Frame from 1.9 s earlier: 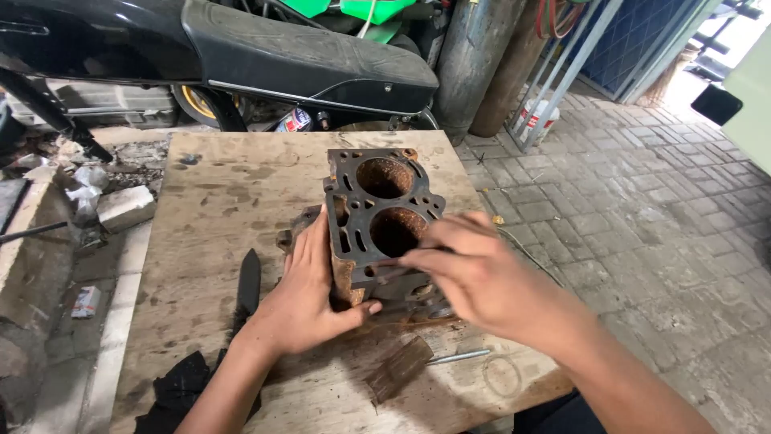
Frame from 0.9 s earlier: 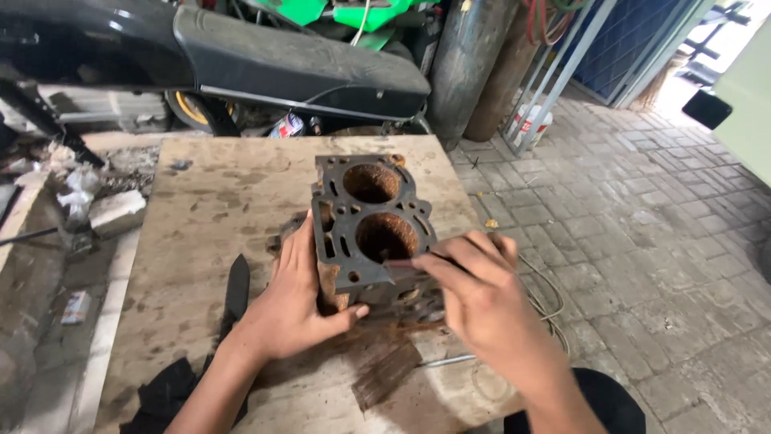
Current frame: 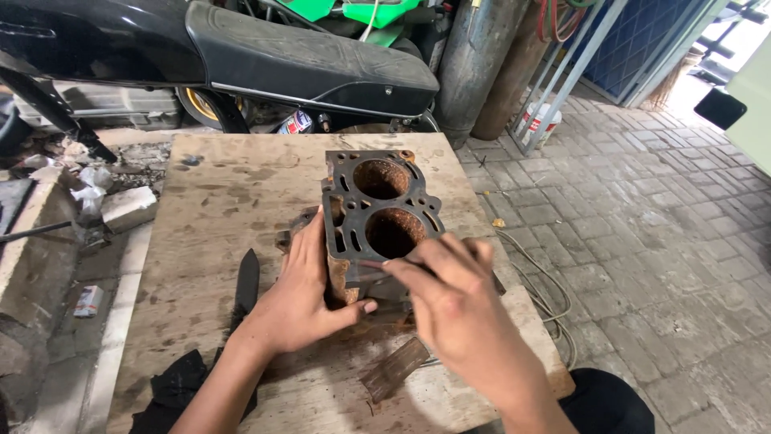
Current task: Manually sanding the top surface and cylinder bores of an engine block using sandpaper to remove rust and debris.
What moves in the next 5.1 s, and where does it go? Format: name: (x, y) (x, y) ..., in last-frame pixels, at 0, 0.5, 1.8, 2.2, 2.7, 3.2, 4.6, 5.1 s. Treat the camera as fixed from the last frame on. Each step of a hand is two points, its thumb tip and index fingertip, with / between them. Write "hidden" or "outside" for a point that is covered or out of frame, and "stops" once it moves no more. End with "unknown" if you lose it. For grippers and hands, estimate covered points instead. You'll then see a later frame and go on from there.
folded dark brown sandpaper: (378, 271) (353, 246) (356, 247) (355, 249) (365, 249) (387, 240) (364, 268) (372, 272)
right hand: (402, 285)/(389, 261) (377, 256)/(356, 244) (387, 260)/(368, 236) (388, 262)/(371, 246) (382, 253)/(377, 247) (401, 245)/(385, 221) (387, 268)/(363, 263) (404, 268)/(376, 268)

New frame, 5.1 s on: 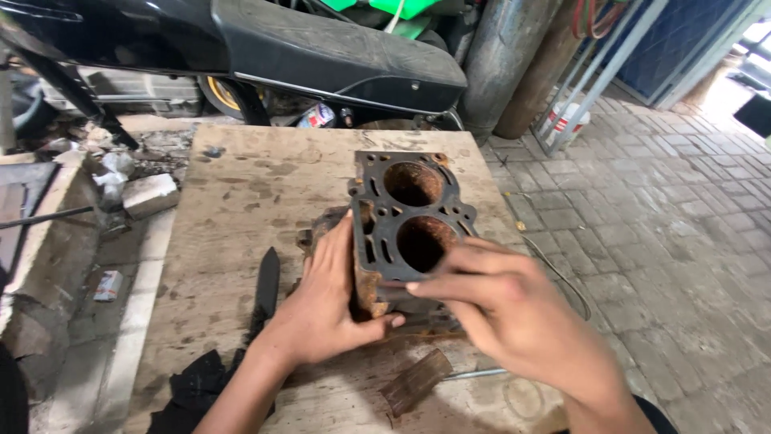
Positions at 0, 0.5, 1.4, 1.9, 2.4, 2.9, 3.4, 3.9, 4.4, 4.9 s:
folded dark brown sandpaper: (407, 293) (406, 287) (435, 289) (466, 296) (466, 292) (470, 296) (446, 286) (443, 282) (448, 287) (439, 295)
right hand: (441, 291)/(411, 288) (440, 286)/(410, 286) (416, 306)/(407, 275) (457, 272)/(463, 258) (464, 264)/(476, 251) (462, 267)/(471, 255) (427, 279)/(411, 254) (420, 287)/(411, 266) (425, 294)/(415, 276) (421, 295)/(410, 284)

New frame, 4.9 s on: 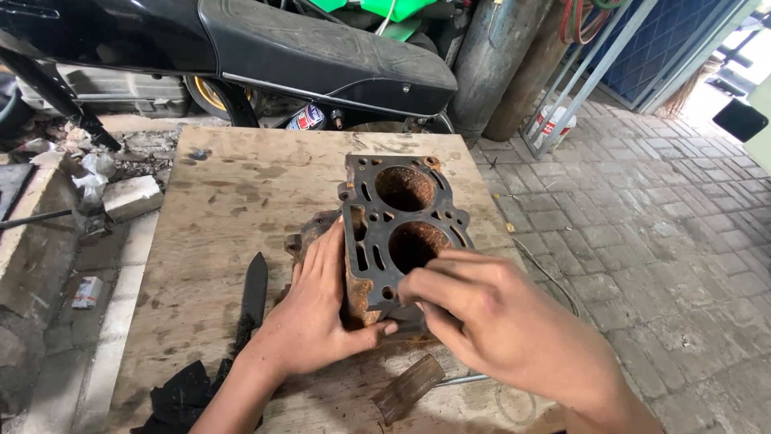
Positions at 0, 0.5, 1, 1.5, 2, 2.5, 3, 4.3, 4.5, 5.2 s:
folded dark brown sandpaper: (431, 305) (415, 295) (392, 295) (391, 291) (420, 296) (433, 292) (433, 300) (433, 268) (406, 285) hidden
right hand: (413, 306)/(401, 294) (407, 296)/(396, 289) (395, 295)/(376, 284) (396, 294)/(380, 288) (412, 303)/(390, 293) (438, 286)/(418, 281) (436, 296)/(420, 290) (428, 264)/(417, 258) (410, 281)/(388, 271) (393, 272)/(381, 275)

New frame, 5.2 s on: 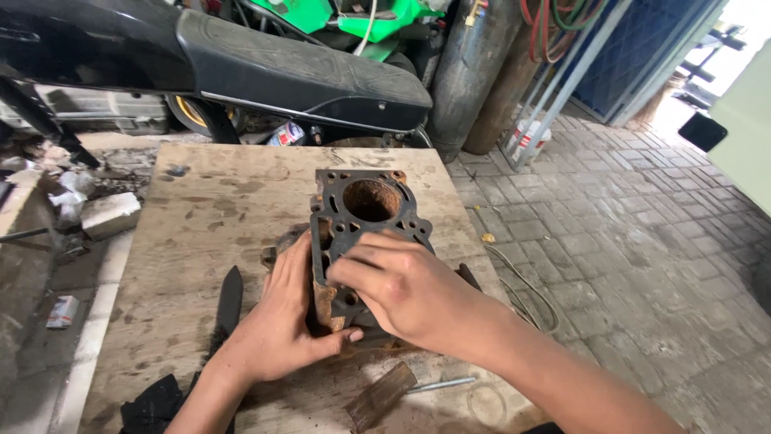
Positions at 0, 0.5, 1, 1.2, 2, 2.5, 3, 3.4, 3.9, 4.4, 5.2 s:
folded dark brown sandpaper: hidden hidden (356, 275) (365, 277) (357, 278) (353, 315) (349, 322) (347, 335) (350, 315) (367, 312) (386, 310)
right hand: (348, 276)/(336, 279) (345, 295)/(336, 289) (355, 279)/(344, 270) (353, 282)/(343, 272) (355, 278)/(344, 276) (356, 307)/(341, 310) (347, 315)/(339, 311) (338, 333)/(334, 329) (345, 307)/(341, 306) (360, 315)/(349, 304) (368, 322)/(359, 317)

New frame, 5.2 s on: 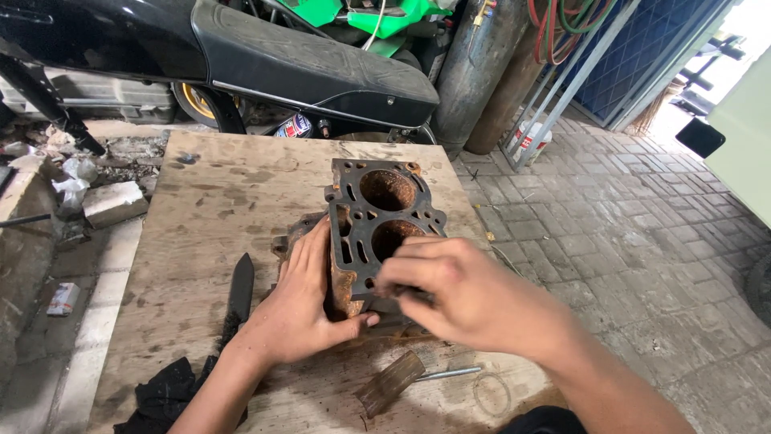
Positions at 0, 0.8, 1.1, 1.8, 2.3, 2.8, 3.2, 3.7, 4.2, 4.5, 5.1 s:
folded dark brown sandpaper: (410, 293) (442, 259) (472, 263) (441, 286) (452, 266) (441, 270) (462, 255) (454, 260) (464, 273) (457, 269) (458, 263)
right hand: (392, 304)/(383, 299) (427, 267)/(417, 259) (449, 270)/(438, 261) (419, 289)/(417, 289) (435, 271)/(427, 265) (428, 272)/(420, 269) (440, 258)/(435, 246) (437, 256)/(430, 226) (470, 279)/(459, 245) (464, 303)/(453, 259) (470, 268)/(455, 269)

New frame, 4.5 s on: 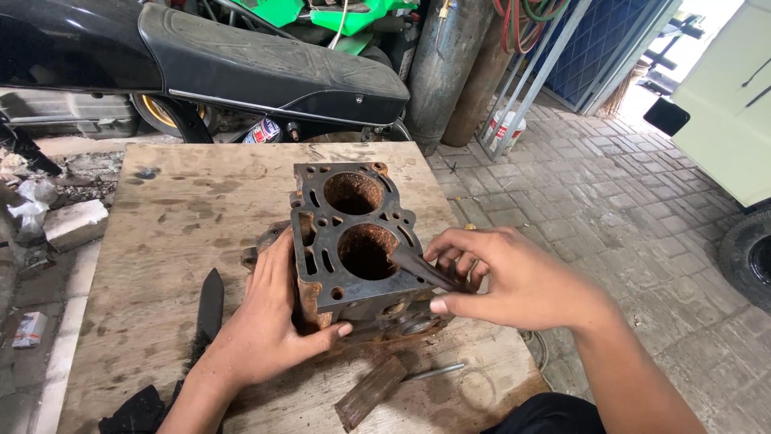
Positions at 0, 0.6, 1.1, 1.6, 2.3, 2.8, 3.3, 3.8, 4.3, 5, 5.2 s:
folded dark brown sandpaper: (426, 270) (427, 264) (425, 264) (429, 265) (431, 259) (430, 263) (418, 259) (423, 263) (422, 262) (421, 254) (407, 274)
right hand: (435, 305)/(422, 259) (439, 268)/(425, 269) (431, 271)/(429, 272) (436, 277)/(436, 278) (433, 269)/(433, 271) (434, 280)/(438, 278) (423, 264)/(421, 274) (425, 273)/(421, 273) (418, 267)/(406, 260) (416, 262)/(410, 260) (404, 275)/(394, 282)

